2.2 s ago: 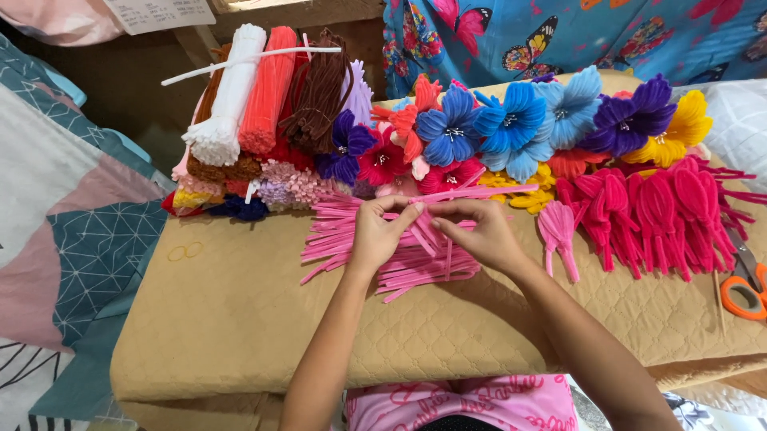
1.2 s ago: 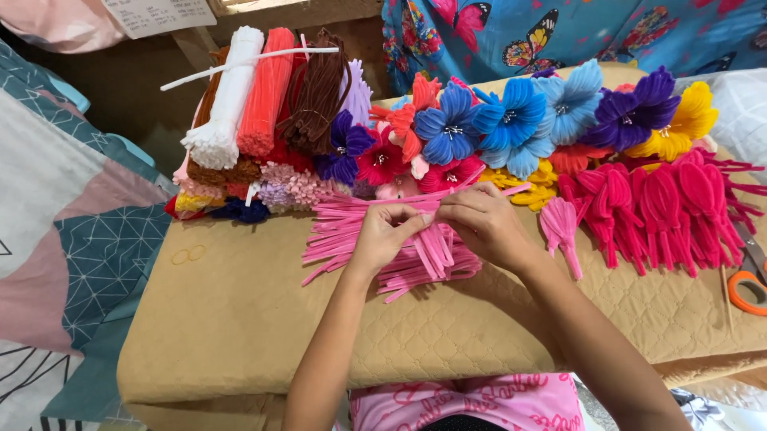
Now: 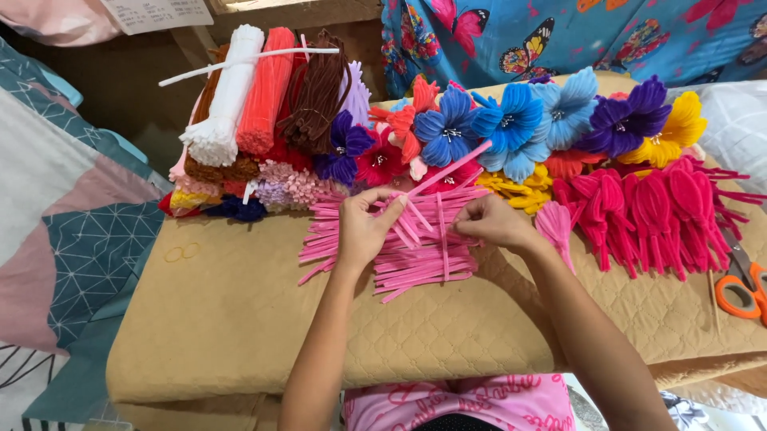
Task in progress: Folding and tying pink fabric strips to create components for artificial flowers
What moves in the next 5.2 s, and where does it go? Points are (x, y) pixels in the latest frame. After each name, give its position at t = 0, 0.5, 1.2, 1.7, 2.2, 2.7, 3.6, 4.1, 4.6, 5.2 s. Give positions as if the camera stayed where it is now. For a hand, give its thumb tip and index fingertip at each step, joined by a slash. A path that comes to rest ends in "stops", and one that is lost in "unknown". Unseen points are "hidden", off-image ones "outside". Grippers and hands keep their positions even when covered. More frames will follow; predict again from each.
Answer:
pink pipe-cleaner petal: (409, 215) (410, 216) (432, 241) (435, 244) (435, 243) (422, 236) (426, 239) (423, 235) (426, 232) (431, 218)
short pink pipe cleaner: (442, 236) (460, 232) (451, 217) (460, 220) (455, 221) (439, 216) (458, 231) (445, 214) hidden hidden
left hand: (408, 201)/(408, 196) (411, 202)/(408, 201) (443, 240)/(440, 227) (443, 242)/(444, 224) (446, 242)/(440, 203) (428, 230)/(408, 178) (429, 231)/(413, 179) (427, 229)/(410, 176) (429, 236)/(426, 181) (429, 211)/(417, 181)
right hand: (455, 230)/(458, 232) (461, 231)/(464, 232) (454, 228)/(449, 227) (450, 226)/(451, 232) (439, 226)/(439, 226) (440, 219)/(427, 214) (442, 226)/(429, 219) (437, 220)/(433, 208) (439, 222)/(433, 224) (449, 212)/(446, 209)

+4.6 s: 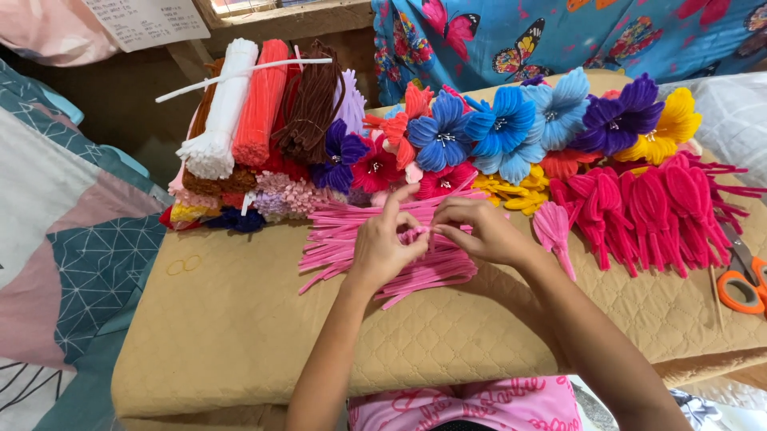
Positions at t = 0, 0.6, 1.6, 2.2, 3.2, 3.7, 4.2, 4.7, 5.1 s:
pink pipe-cleaner petal: (422, 237) (426, 223) (422, 213) (402, 199) (432, 232) (436, 240) (432, 237) (430, 239) (445, 276)
left hand: (425, 241)/(419, 187) (424, 216)/(411, 187) (421, 214)/(420, 247) (390, 201)/(408, 215) (443, 235)/(436, 260) (456, 242)/(447, 265) (454, 240)/(448, 263) (453, 248)/(475, 253) (459, 294)/(472, 318)
right hand: (434, 227)/(428, 229) (444, 216)/(441, 214) (441, 213)/(444, 195) (425, 214)/(431, 206) (447, 221)/(447, 214) (449, 231)/(451, 236) (445, 232)/(438, 228) (442, 233)/(433, 199) (463, 263)/(438, 249)

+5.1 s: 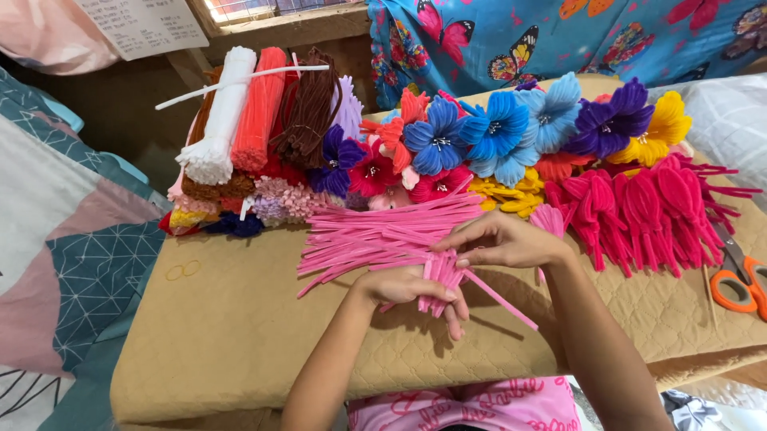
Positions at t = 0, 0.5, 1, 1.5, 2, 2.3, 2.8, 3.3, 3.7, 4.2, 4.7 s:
pink pipe-cleaner petal: (441, 279) (444, 286) (437, 260) (440, 278) (439, 267) (439, 266) (438, 263) (437, 265) (449, 238) (447, 239) (449, 268)
left hand: (455, 296)/(468, 320) (462, 306)/(475, 328) (457, 278)/(477, 294) (457, 296)/(466, 321) (456, 285)/(469, 307) (457, 284)/(472, 303) (450, 277)/(464, 290) (448, 275)/(461, 292) (424, 228)/(402, 236) (433, 238)/(439, 234) (475, 286)/(493, 304)
right hand: (458, 266)/(434, 252) (456, 270)/(440, 258) (447, 253)/(432, 226) (460, 269)/(436, 247) (456, 249)/(439, 234) (429, 270)/(425, 262) (422, 258)/(422, 255) (422, 260)/(425, 261) (445, 227)/(449, 229) (443, 226)/(444, 226) (437, 263)/(441, 261)

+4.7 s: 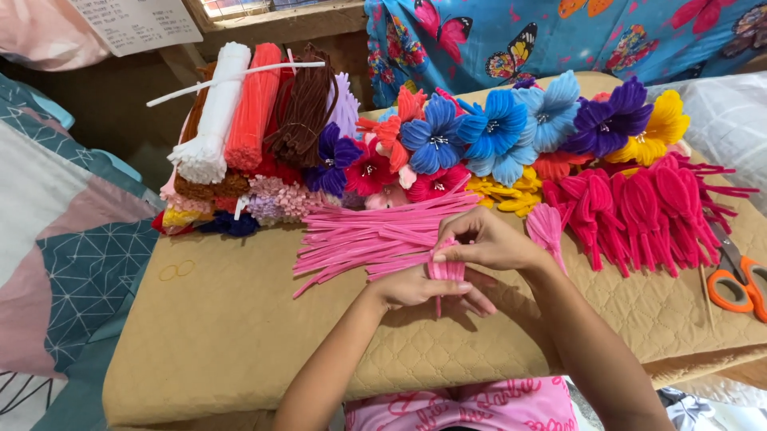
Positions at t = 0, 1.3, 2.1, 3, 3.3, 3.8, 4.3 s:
pink pipe-cleaner petal: (446, 268) (425, 240) (440, 258) (452, 239) (446, 248) (450, 248) (442, 249)
left hand: (473, 286)/(490, 305) (449, 261)/(469, 268) (462, 284)/(477, 293) (422, 248)/(427, 253) (428, 243)/(432, 248) (431, 246)/(432, 242) (416, 237)/(412, 237)
right hand: (434, 264)/(438, 262) (449, 244)/(431, 207) (429, 249)/(433, 252) (442, 231)/(440, 230) (439, 242)/(437, 242) (437, 236)/(439, 240) (430, 242)/(430, 241)

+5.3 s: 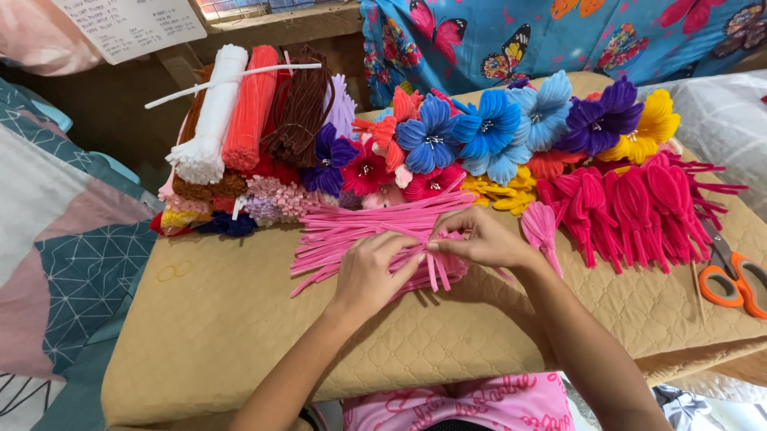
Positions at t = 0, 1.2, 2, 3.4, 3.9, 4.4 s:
left hand: (419, 258)/(418, 248) (417, 253)/(421, 268) (419, 266)/(412, 265) (419, 250)/(424, 252) (417, 253)/(413, 256) (413, 253)/(424, 273)

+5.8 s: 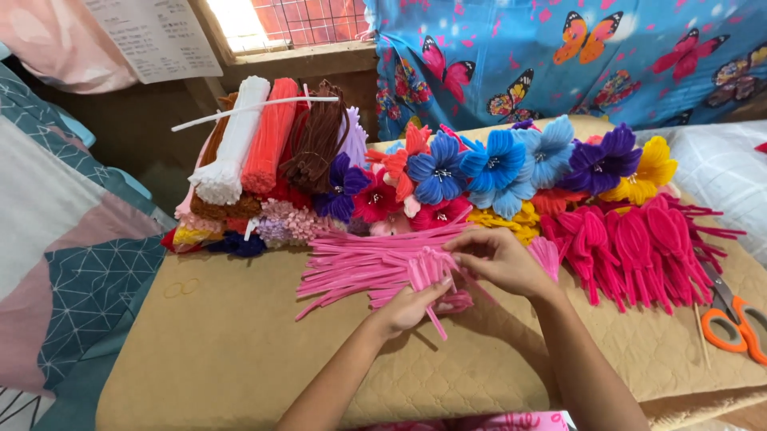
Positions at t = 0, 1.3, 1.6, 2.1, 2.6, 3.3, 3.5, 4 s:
pink pipe-cleaner petal: (428, 273) (444, 315) (447, 312) (432, 292) (389, 269) stops
left hand: (460, 280)/(464, 276) (473, 345)/(490, 366) (477, 333)/(492, 356) (492, 296)/(481, 316) (412, 256)/(426, 232) (401, 250)/(416, 226) stops
right hand: (453, 266)/(444, 256) (462, 307)/(448, 303) (448, 288)/(429, 276) (433, 275)/(423, 264) (420, 271)/(415, 259) (410, 292)/(408, 254) (409, 286)/(404, 252) (410, 276)/(410, 259)

